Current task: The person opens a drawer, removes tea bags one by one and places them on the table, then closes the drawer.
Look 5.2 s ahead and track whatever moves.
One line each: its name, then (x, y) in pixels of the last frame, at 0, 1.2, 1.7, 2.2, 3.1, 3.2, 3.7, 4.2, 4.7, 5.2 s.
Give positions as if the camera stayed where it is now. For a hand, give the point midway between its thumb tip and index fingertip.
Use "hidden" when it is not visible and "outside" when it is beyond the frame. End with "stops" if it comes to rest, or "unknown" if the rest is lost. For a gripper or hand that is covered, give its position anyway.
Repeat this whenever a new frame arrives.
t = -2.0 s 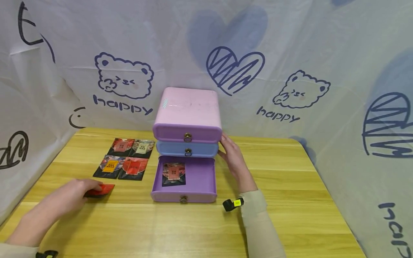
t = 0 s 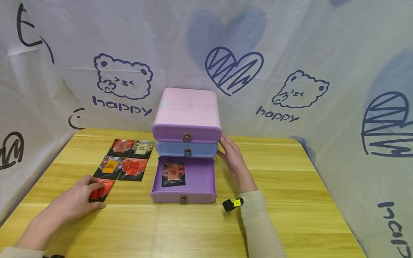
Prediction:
left hand: (110, 192) (132, 163) (150, 159) (169, 164) (179, 172) (179, 172) (177, 176) (176, 176) (179, 171) (176, 170)

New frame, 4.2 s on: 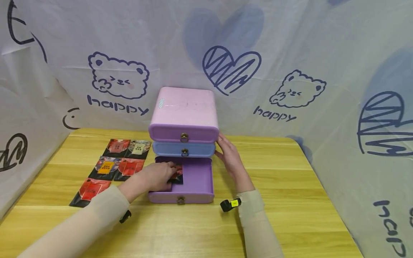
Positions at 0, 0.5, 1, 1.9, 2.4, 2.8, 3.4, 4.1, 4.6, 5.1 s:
pinkish-red and black tea bag: (176, 174) (176, 173) (176, 172) (172, 169) (166, 167) (156, 165) (137, 171) (129, 183) (125, 189) (125, 191)
left hand: (173, 176) (176, 171) (173, 171) (171, 167) (163, 167) (152, 167) (131, 172) (124, 183) (121, 188) (122, 192)

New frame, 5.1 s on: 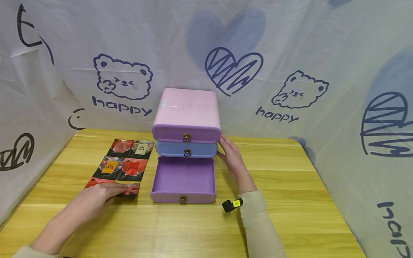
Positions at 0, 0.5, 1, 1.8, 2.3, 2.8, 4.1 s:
left hand: (125, 191) (129, 199) (128, 201) (129, 199) (128, 199) (140, 182) (188, 203)

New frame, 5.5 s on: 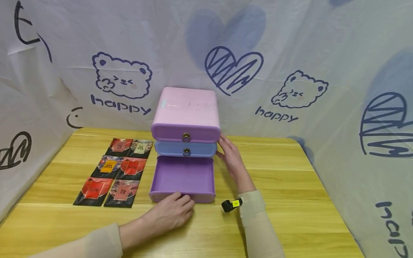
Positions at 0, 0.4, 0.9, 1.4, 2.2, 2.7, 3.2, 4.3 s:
purple plastic drawer: (183, 181) (183, 181) (183, 181) (183, 179) (183, 174) (184, 169) (185, 165) (186, 161)
left hand: (187, 205) (186, 203) (187, 202) (186, 199) (187, 189) (188, 182) (188, 176) (187, 166)

